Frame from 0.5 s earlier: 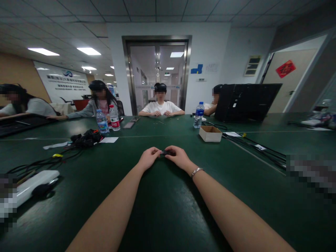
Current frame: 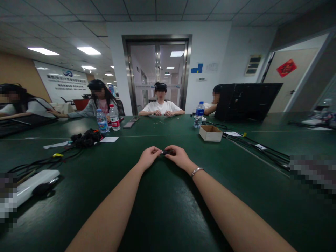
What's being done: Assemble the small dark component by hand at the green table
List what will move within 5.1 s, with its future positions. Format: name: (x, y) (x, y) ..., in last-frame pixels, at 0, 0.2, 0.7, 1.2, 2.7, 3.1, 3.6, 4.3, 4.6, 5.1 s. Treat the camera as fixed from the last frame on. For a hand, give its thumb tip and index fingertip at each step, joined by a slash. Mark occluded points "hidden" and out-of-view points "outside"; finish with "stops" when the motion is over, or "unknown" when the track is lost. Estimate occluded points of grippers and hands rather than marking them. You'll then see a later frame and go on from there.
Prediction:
left hand: (161, 151)/(161, 153) (162, 152)/(161, 152) (162, 155)/(161, 151) (161, 152)/(159, 148) (160, 150)/(159, 153) (158, 152)/(158, 146) (160, 149)/(159, 153) (159, 153)/(159, 150) (158, 149)/(159, 150) (160, 153)/(160, 147)

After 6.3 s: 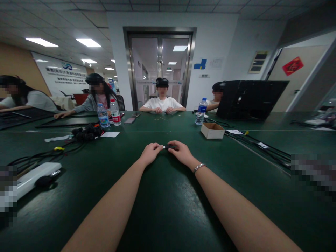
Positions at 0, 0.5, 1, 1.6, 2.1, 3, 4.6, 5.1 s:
small black component with silver tip: (169, 146) (169, 147) (169, 148) (168, 148) (169, 147) (167, 151) (282, 164) (284, 164)
right hand: (169, 150)/(167, 144) (169, 150)/(166, 145) (168, 151)/(166, 146) (168, 152)/(165, 147) (169, 150)/(167, 145) (165, 154)/(163, 152) (281, 160)/(280, 166) (275, 154)/(283, 159)

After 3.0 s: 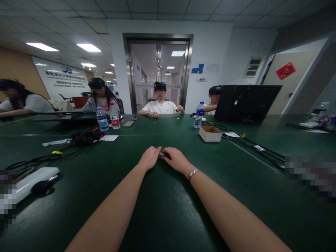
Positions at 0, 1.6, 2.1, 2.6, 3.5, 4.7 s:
small black component with silver tip: (165, 155) (277, 166) stops
small black component with silver tip: (42, 187) hidden hidden hidden (170, 150) (171, 151)
right hand: (163, 157)/(162, 155) (276, 162)/(275, 168) (270, 157)/(277, 162) (209, 154)/(209, 153) (166, 152)/(166, 150) (169, 155)/(168, 150)

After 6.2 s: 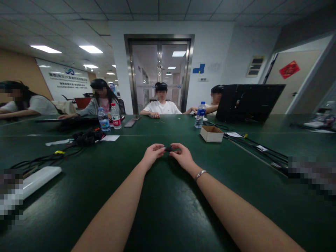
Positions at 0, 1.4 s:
left hand: (165, 149)/(164, 146) (164, 144)/(161, 154)

